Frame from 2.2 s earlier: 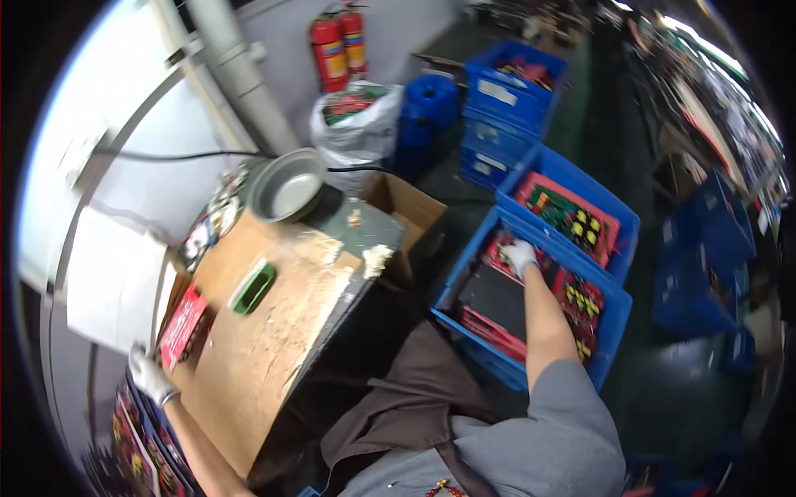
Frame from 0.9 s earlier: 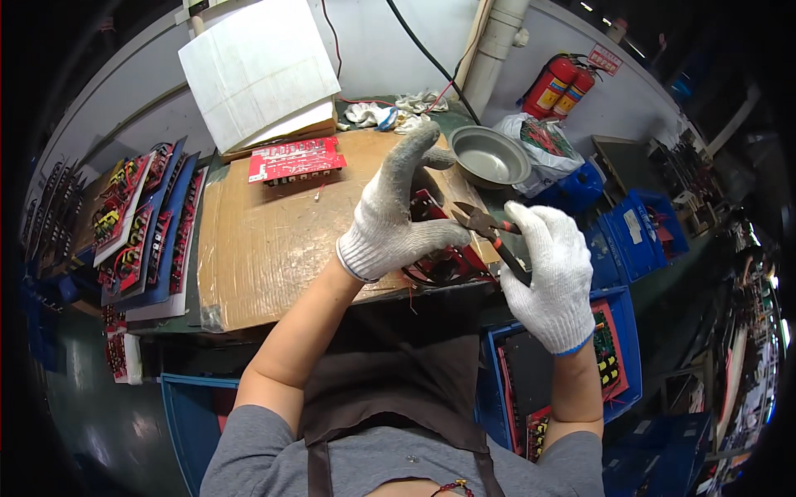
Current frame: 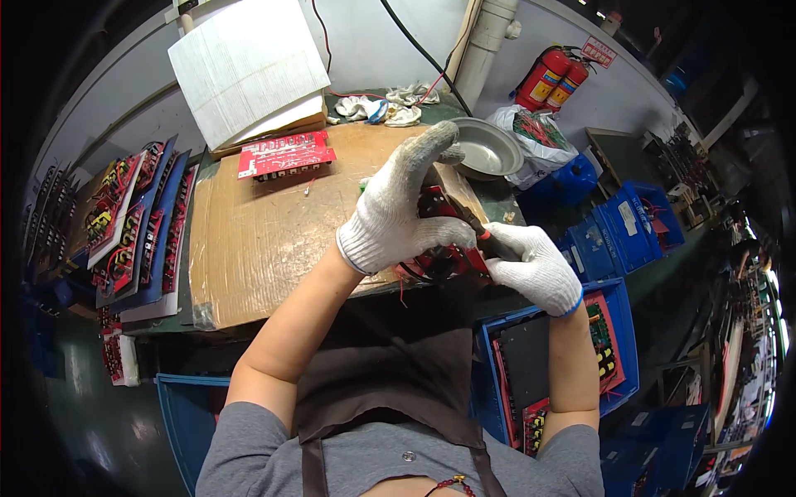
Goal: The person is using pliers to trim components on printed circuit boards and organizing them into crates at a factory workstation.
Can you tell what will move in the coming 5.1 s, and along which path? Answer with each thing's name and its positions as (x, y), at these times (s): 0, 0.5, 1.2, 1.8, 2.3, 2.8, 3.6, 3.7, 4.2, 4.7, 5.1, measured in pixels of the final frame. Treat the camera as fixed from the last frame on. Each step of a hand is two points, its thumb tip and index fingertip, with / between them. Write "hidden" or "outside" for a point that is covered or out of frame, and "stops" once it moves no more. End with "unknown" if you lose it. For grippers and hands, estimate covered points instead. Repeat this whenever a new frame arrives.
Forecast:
red circuit board: (448, 242) (430, 251) (381, 236) (363, 242) (315, 245) stops
cutting pliers: (479, 230) (466, 236) (532, 277) (522, 284) (537, 285) (555, 307) (552, 300) (547, 304) (529, 299) (533, 306) (479, 307)
white divider sheet: (249, 68) (249, 68) (249, 68) (249, 68) (249, 68) (242, 62) (483, 135) (476, 147) (481, 153) stops
green scrub brush: (364, 186) (364, 186) (364, 186) (364, 186) (364, 186) (364, 186) (364, 186) (364, 186) (395, 186) (485, 145) (489, 146)
left hand: (465, 247)/(443, 135) (449, 267)/(415, 138) (356, 195)/(337, 128) (307, 200)/(302, 149) (209, 128)/(193, 133) (187, 101)/(190, 105) (433, 141)/(438, 145) (446, 150)/(447, 153) (385, 192)/(385, 172) (480, 159)/(475, 132) (303, 157)/(280, 132)
right hand: (485, 269)/(465, 242) (468, 282)/(444, 255) (533, 301)/(541, 274) (528, 307)/(530, 278) (539, 301)/(539, 277) (547, 324)/(555, 303) (538, 314)/(549, 292) (534, 319)/(546, 296) (521, 314)/(531, 291) (518, 322)/(529, 295) (467, 330)/(474, 297)

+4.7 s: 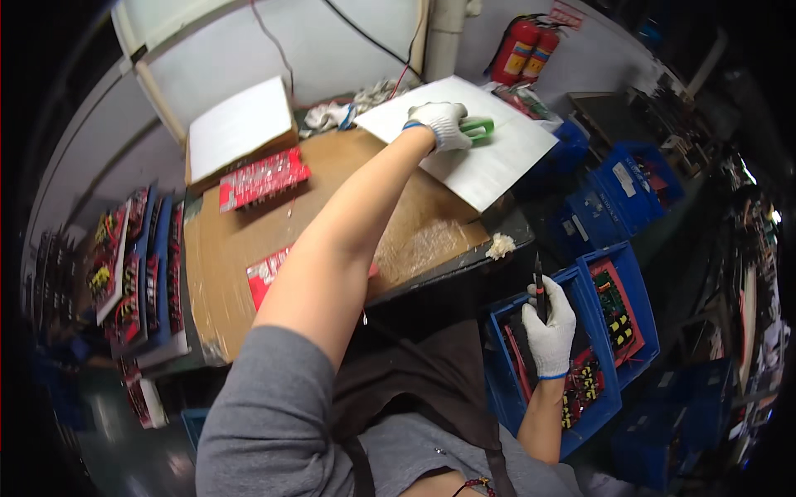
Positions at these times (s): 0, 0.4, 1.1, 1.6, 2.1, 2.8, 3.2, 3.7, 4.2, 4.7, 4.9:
red circuit board: (280, 273) (280, 273) (338, 261) (392, 267) (396, 270) (366, 266) (326, 267) (335, 273) (352, 270) stops
cutting pliers: (540, 291) (484, 300) (451, 298) (478, 311) (485, 309) (518, 280) (525, 268) (531, 263) (527, 266) (520, 274) (514, 279)
left hand: (465, 145)/(456, 117) (280, 177)/(255, 154) (323, 206)/(324, 197) (400, 206)/(375, 193) (403, 212)/(380, 197) (342, 228)/(331, 199) (254, 265)/(256, 249) (269, 283)/(276, 263) (286, 274)/(295, 259) stops
right hand: (526, 309)/(534, 280) (474, 325)/(477, 290) (465, 322)/(455, 275) (501, 342)/(497, 292) (511, 339)/(502, 291) (511, 312)/(499, 288) (528, 292)/(532, 266) (536, 288)/(538, 258) (534, 294)/(537, 260) (519, 311)/(531, 270) (514, 317)/(527, 277)

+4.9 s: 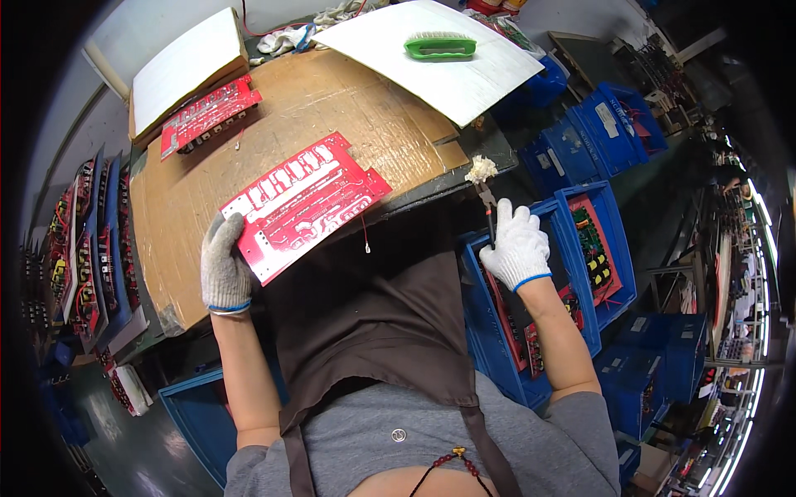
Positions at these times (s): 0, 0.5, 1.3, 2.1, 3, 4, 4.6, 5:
red circuit board: (305, 206) (309, 213) (307, 217) (300, 216) (305, 213) (358, 202) stops
cutting pliers: (489, 207) (492, 187) (290, 201) (277, 184) (307, 162) (506, 197) (499, 187) (428, 171)
left hand: (230, 221)/(241, 203) (243, 228)/(248, 208) (252, 232)/(252, 203) (252, 233)/(255, 204) (254, 229)/(257, 200) (289, 213)/(291, 189) (296, 211)/(301, 192) (297, 212)/(302, 192)
right hand: (490, 250)/(503, 206) (492, 221)/(491, 180) (334, 213)/(285, 178) (312, 163)/(266, 161) (337, 157)/(296, 147) (510, 223)/(515, 189) (505, 216)/(506, 177) (456, 192)/(434, 151)

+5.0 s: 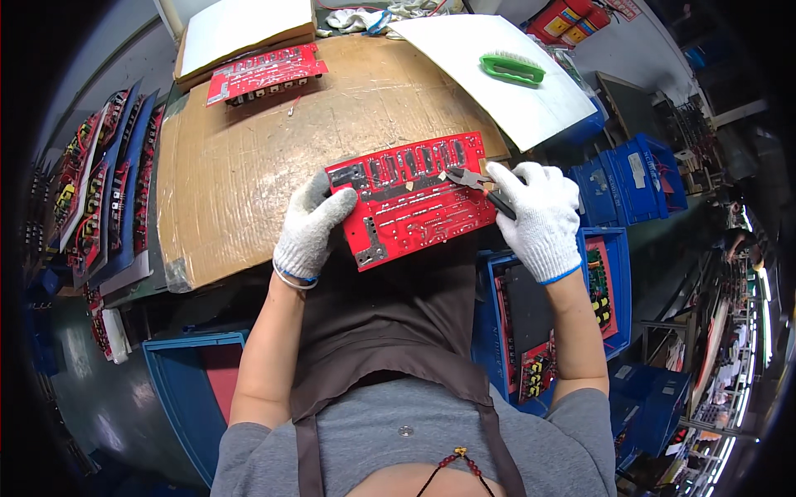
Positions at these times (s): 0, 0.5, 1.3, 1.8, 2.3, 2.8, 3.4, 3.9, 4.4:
cutting pliers: (483, 185) (482, 185) (501, 183) (558, 224) (559, 218) (547, 226) (504, 214) (454, 194) (450, 198)
right hand: (503, 211)/(494, 167) (498, 205)/(486, 170) (503, 202)/(505, 171) (556, 245)/(563, 218) (554, 240)/(564, 211) (535, 246)/(546, 219) (505, 246)/(512, 201) (483, 222)/(465, 175) (480, 213)/(460, 179)

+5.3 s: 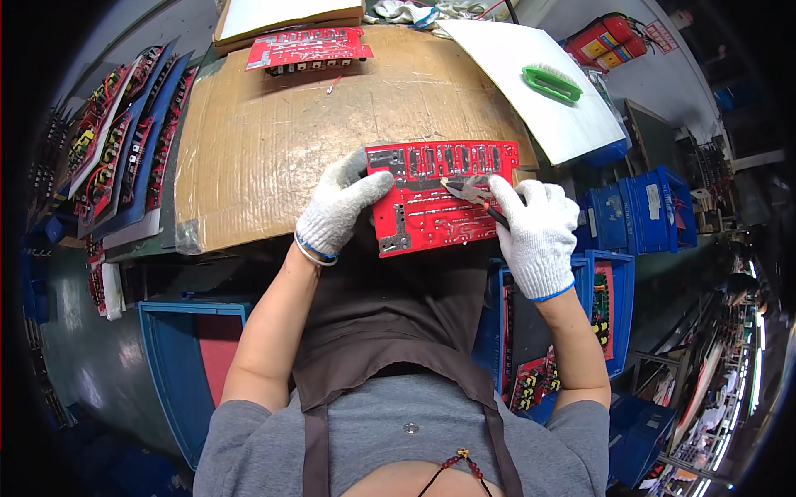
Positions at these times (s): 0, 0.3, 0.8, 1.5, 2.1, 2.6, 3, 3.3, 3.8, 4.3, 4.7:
cutting pliers: (480, 196) (479, 201) (488, 199) (479, 196) (560, 242) (556, 237) (546, 243) (543, 244) (531, 234) (523, 220) (529, 210)
right hand: (503, 225)/(495, 180) (498, 226)/(492, 185) (502, 228)/(498, 181) (498, 225)/(489, 183) (555, 267)/(566, 239) (555, 265)/(566, 234) (536, 271)/(557, 238) (534, 274)/(555, 241) (534, 261)/(541, 223) (525, 244)/(531, 209) (529, 235)/(545, 201)

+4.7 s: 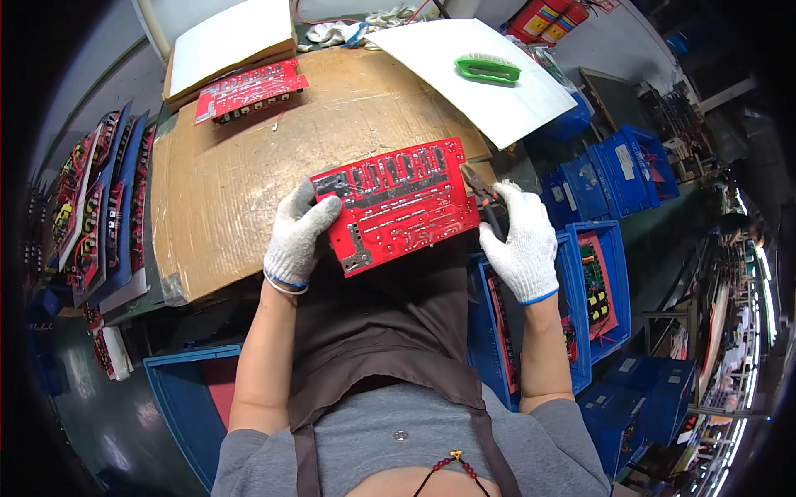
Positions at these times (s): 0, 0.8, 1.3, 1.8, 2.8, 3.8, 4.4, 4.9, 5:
cutting pliers: (485, 199) (430, 204) (411, 188) (413, 184) (434, 151) (432, 156) (409, 186) (439, 194) (426, 200)
right hand: (491, 223)/(499, 186) (450, 236)/(443, 186) (452, 204)/(419, 164) (451, 194)/(414, 159) (450, 178)/(430, 147) (449, 181)/(430, 155) (442, 192)/(421, 167) (449, 219)/(447, 175) (441, 227)/(436, 180)

